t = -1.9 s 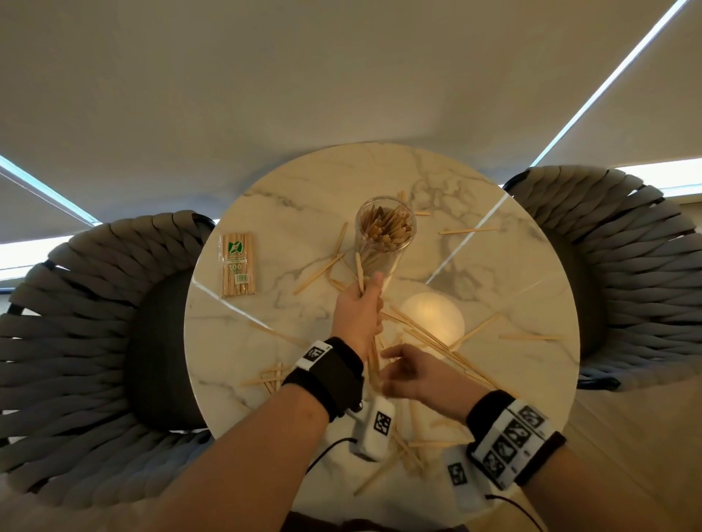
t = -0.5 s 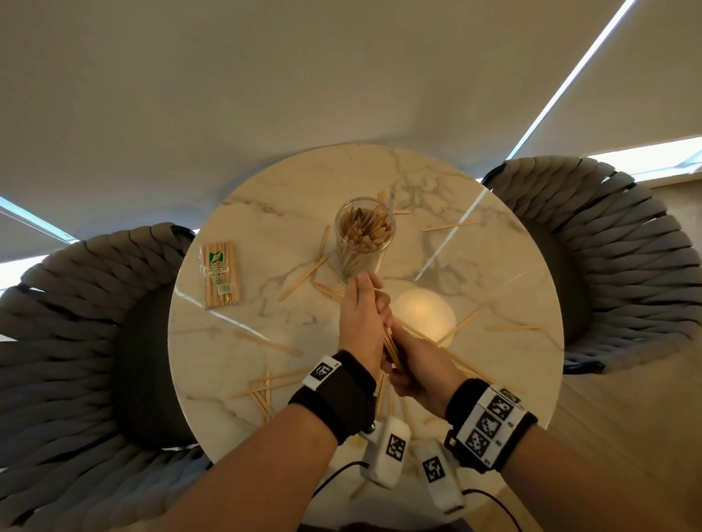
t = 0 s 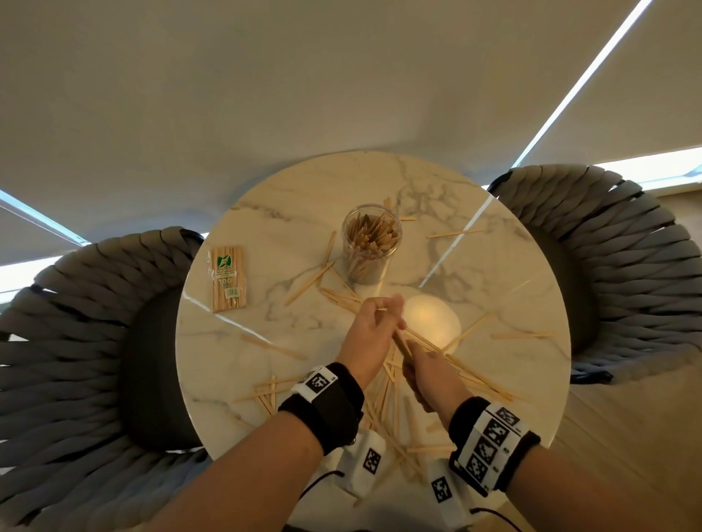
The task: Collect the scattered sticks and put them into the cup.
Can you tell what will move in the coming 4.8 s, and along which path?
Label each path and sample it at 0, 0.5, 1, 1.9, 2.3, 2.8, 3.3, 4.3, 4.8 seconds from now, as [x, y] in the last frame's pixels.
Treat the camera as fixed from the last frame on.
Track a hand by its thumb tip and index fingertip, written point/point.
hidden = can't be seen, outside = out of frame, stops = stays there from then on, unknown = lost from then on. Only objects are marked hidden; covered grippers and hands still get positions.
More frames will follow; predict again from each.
bunch of wooden sticks: [399, 341] [371, 246] hidden hidden hidden hidden hidden hidden hidden
bunch of wooden sticks: hidden hidden hidden hidden hidden hidden [358, 401] [335, 361] [321, 347]
left hand: [399, 299]/[401, 309] [376, 223]/[375, 238] unknown
right hand: [410, 339]/[407, 375] [465, 362]/[458, 402] unknown

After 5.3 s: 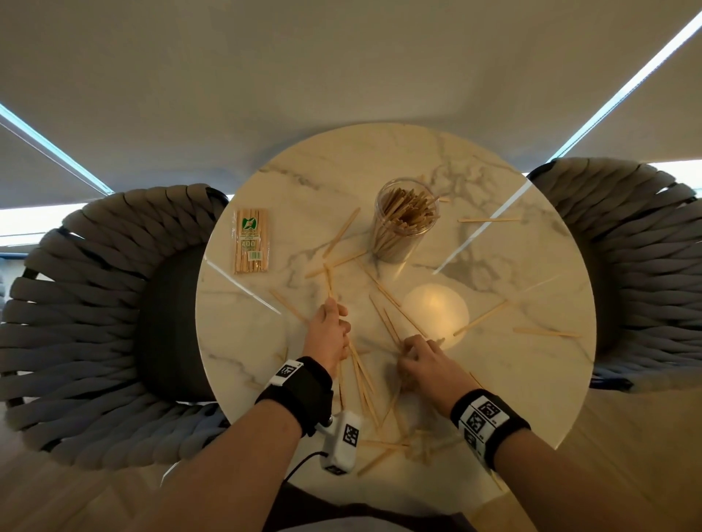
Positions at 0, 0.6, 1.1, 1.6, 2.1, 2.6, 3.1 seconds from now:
bunch of wooden sticks: [344, 340] [387, 321] [373, 328] [402, 351] [388, 378] [386, 329] [390, 330]
left hand: [327, 295]/[344, 315] [394, 290]/[399, 316] [370, 294]/[385, 319] [428, 356]/[413, 371] [431, 336]/[426, 354] [379, 268]/[390, 278] [387, 252]/[387, 293]
right hand: [403, 378]/[398, 365] [392, 323]/[388, 297] [382, 331]/[372, 324] [405, 296]/[392, 325] [415, 286]/[389, 298] [369, 378]/[381, 380] [371, 390]/[382, 354]

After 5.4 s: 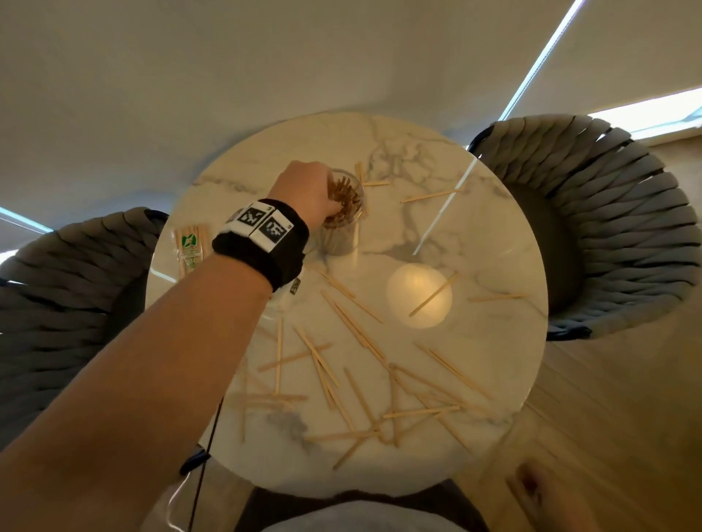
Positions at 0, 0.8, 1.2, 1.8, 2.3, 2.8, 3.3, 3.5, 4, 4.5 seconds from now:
bunch of wooden sticks: hidden hidden hidden hidden [283, 307] [305, 321] [277, 318] [279, 325] [297, 321] [294, 338]
left hand: [339, 203]/[327, 185] [290, 344]/[296, 328] [319, 333]/[319, 332] [292, 314]/[282, 305] [261, 312]/[272, 302] [327, 299]/[324, 318] [281, 315]/[293, 331] [282, 320]/[295, 338] [303, 309]/[312, 333] [303, 323]/[310, 347]
right hand: [508, 469]/[513, 465] [432, 380]/[429, 378] [370, 356]/[378, 363] [330, 339]/[366, 301] [363, 325]/[358, 308] [347, 315]/[348, 312] [365, 338]/[361, 331] [362, 331]/[359, 326] [338, 338]/[349, 340] [359, 363]/[358, 353]

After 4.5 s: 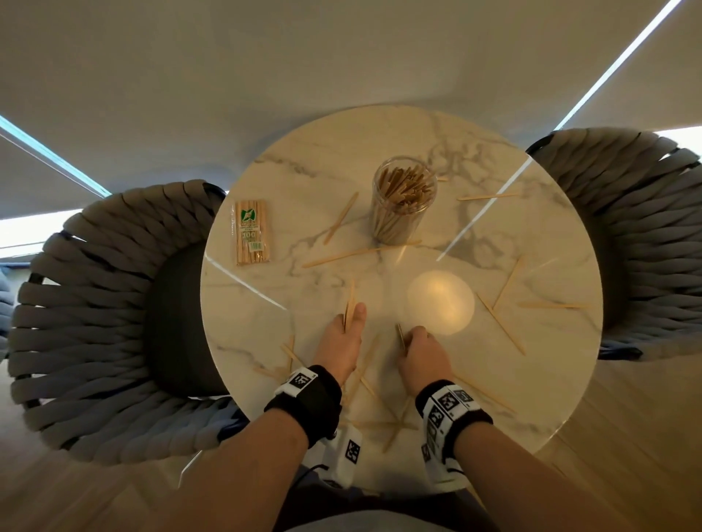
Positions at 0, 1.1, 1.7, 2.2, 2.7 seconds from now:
bunch of wooden sticks: [349, 318] [397, 354] [395, 307] [402, 310] [403, 305]
left hand: [360, 304]/[362, 330] [437, 322]/[437, 333] [379, 241]/[396, 261] [384, 248]/[405, 269] [379, 244]/[407, 272]
right hand: [407, 352]/[406, 342] [419, 279]/[389, 295] [386, 351]/[389, 348] [387, 345]/[395, 346] [386, 346]/[411, 363]

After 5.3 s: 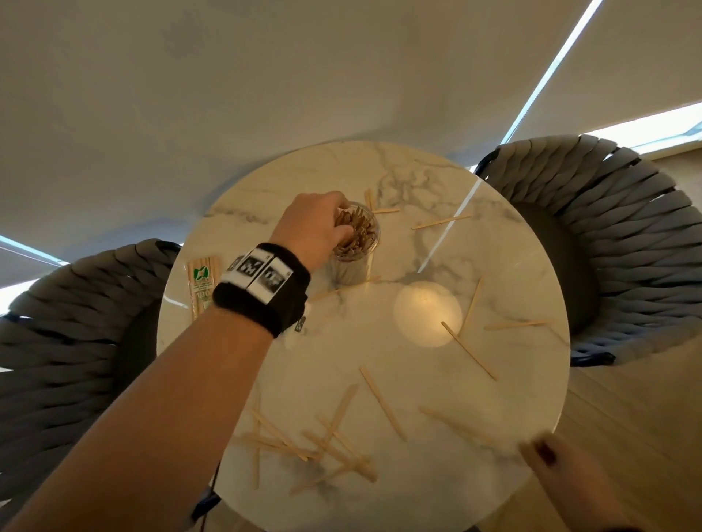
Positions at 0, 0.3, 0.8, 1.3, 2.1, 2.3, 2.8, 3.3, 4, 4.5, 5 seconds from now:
bunch of wooden sticks: hidden hidden [297, 259] [297, 274] [300, 288] [304, 295] [319, 300] [336, 300] [337, 342] [333, 345] [346, 338]
few wooden sticks: hidden hidden hidden hidden [394, 261] [395, 270] [424, 240] [422, 298] hidden hidden hidden
few wooden sticks: hidden hidden hidden hidden hidden hidden hidden hidden [462, 353] [461, 327] [476, 308]

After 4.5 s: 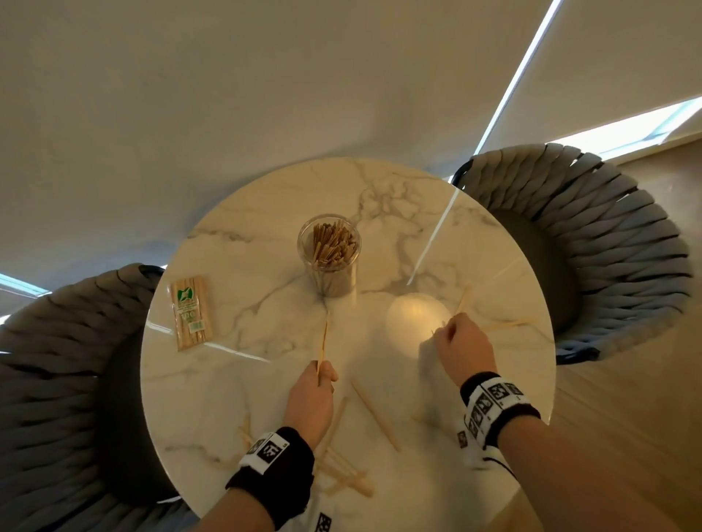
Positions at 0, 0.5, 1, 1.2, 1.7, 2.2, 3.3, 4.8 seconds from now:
bunch of wooden sticks: [321, 356] [334, 349] [341, 351] [344, 350] [352, 375] [341, 380] [351, 380] hidden
few wooden sticks: [446, 329] [460, 311] [497, 325] [487, 326] hidden hidden hidden hidden
left hand: [323, 362]/[334, 380] [337, 351]/[347, 370] [344, 353]/[356, 368] [349, 352]/[358, 371] [355, 343]/[375, 354] [351, 368]/[351, 396] [337, 332]/[347, 321] unknown
right hand: [445, 328]/[449, 334] [460, 325]/[467, 323] [499, 329]/[504, 327] [499, 340]/[497, 340] [352, 365]/[349, 364] [372, 320]/[369, 310] [331, 428]/[347, 417] unknown

